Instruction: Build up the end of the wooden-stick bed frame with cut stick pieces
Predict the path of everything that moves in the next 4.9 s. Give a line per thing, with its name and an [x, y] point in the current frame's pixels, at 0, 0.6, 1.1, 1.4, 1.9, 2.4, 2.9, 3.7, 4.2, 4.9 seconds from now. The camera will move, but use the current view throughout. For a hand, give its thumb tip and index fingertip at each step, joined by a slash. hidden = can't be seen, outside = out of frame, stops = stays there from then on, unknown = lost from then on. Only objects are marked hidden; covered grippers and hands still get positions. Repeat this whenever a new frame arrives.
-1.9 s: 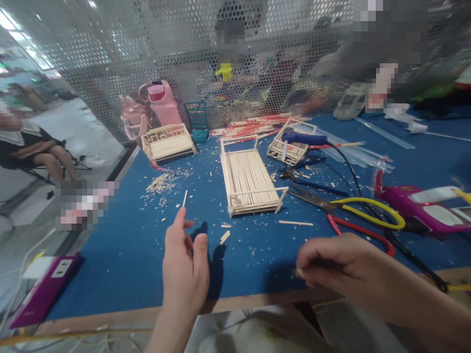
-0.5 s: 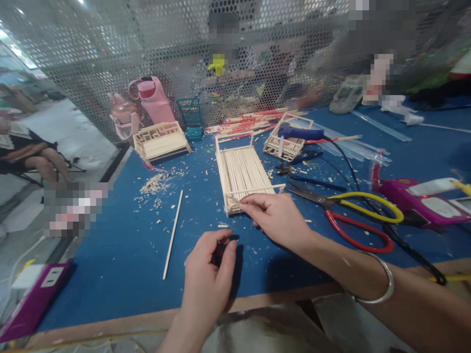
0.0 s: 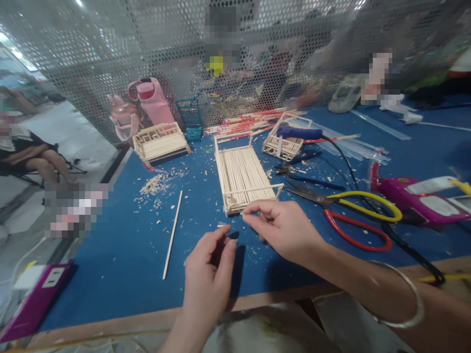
short cut wooden stick piece: [241, 213] [272, 262] [247, 248] [260, 239] [260, 248] [253, 253] [257, 250] [257, 254] [249, 248] [243, 249]
scissors with red and yellow handles: [330, 204] [330, 204] [377, 226] [319, 269] [292, 263] [283, 264] [286, 263] [281, 262] [279, 263] [273, 264]
left hand: [233, 241]/[233, 232] [276, 262]/[270, 283] [248, 245]/[250, 270] [257, 240]/[264, 265] [256, 247]/[271, 271] [248, 250]/[265, 275] [255, 252]/[273, 270] [255, 259]/[275, 268] [244, 254]/[263, 258] [237, 258]/[253, 257]
right hand: [244, 216]/[240, 224] [308, 251]/[297, 227] [354, 245]/[358, 212] [306, 282]/[291, 249] [284, 303]/[269, 256] [281, 295]/[268, 257] [279, 294]/[283, 266] [280, 299]/[275, 263] [289, 283]/[289, 280] [284, 284]/[283, 281]

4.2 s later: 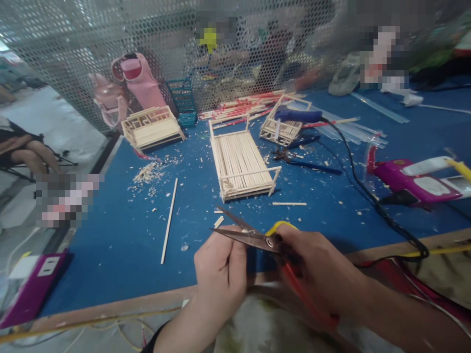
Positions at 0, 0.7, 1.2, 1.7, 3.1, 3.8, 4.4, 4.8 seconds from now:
short cut wooden stick piece: [244, 231] [239, 233] [233, 229] [233, 233] [227, 232] [233, 230] [238, 228] [243, 228]
scissors with red and yellow handles: [274, 244] [269, 246] [269, 243] [266, 243] [268, 240] [267, 238] [329, 192] [304, 182]
left hand: [239, 237]/[259, 240] [232, 241]/[248, 239] [232, 238]/[247, 248] [229, 241]/[244, 247] [225, 235]/[237, 256] [244, 237]/[253, 259] [240, 230]/[244, 226] [250, 234]/[248, 235]
right hand: [284, 263]/[284, 260] [278, 264]/[278, 261] [282, 255]/[279, 258] [280, 257]/[279, 256] [293, 258]/[291, 256] [273, 246]/[280, 247] [334, 209]/[336, 204] [307, 197]/[325, 196]

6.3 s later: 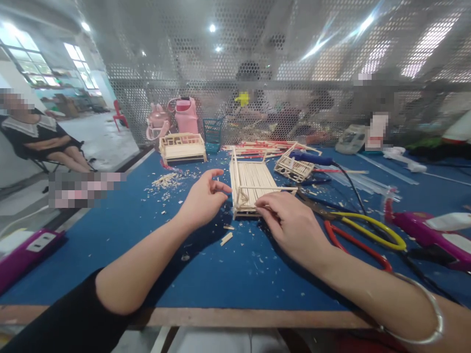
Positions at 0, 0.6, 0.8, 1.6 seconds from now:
left hand: [225, 196]/[225, 174] [247, 217]/[243, 207] [250, 214]/[248, 210] [250, 213]/[252, 209]

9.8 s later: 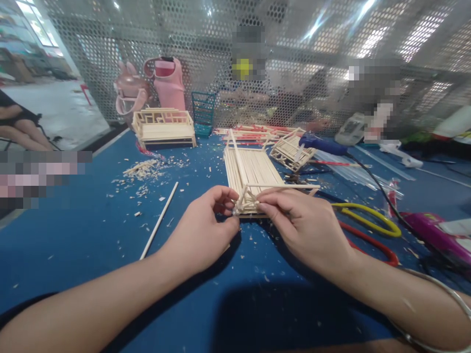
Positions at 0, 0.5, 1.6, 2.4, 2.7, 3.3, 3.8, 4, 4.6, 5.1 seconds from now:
short cut wooden stick piece: [256, 203] [256, 202] [256, 201] [255, 200] [254, 200] [258, 200] [255, 199] [257, 199] [275, 214] [274, 230]
right hand: [263, 203]/[253, 208] [261, 205]/[253, 206] [263, 203]/[256, 209] [262, 202]/[255, 207] [260, 204]/[255, 209] [267, 206]/[257, 203] [262, 202]/[255, 206] [266, 201]/[253, 205] [281, 215]/[276, 224] [317, 236]/[300, 227]

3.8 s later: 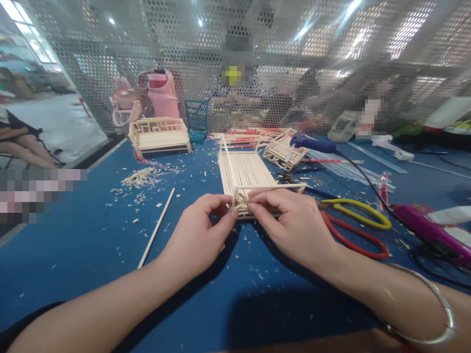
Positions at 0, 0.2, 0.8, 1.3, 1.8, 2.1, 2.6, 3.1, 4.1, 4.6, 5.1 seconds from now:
short cut wooden stick piece: [247, 201] [248, 201] [263, 214] [262, 229] [254, 248] [249, 253] [238, 239] [238, 241] [239, 241] [232, 232] [241, 245]
blue hot glue gun: [313, 143] [313, 143] [313, 143] [313, 143] [306, 137] [313, 130] [350, 235] [308, 225] [308, 224] [450, 97] [298, 138]
left hand: [238, 210]/[237, 205] [237, 210]/[237, 206] [229, 208]/[229, 210] [256, 219]/[248, 247] [251, 237]/[246, 258] [243, 246]/[243, 260] [233, 233]/[231, 250] [232, 234]/[231, 250] [232, 234]/[232, 250] [228, 225]/[225, 247] [236, 237]/[235, 254]
right hand: [253, 204]/[247, 207] [256, 202]/[245, 207] [268, 215]/[264, 224] [295, 233]/[282, 225] [308, 141]/[308, 131] [306, 131]/[308, 126] [357, 240]/[313, 249] [321, 228]/[294, 262] [317, 226]/[301, 267] [432, 123]/[417, 122] [296, 147]/[288, 129]

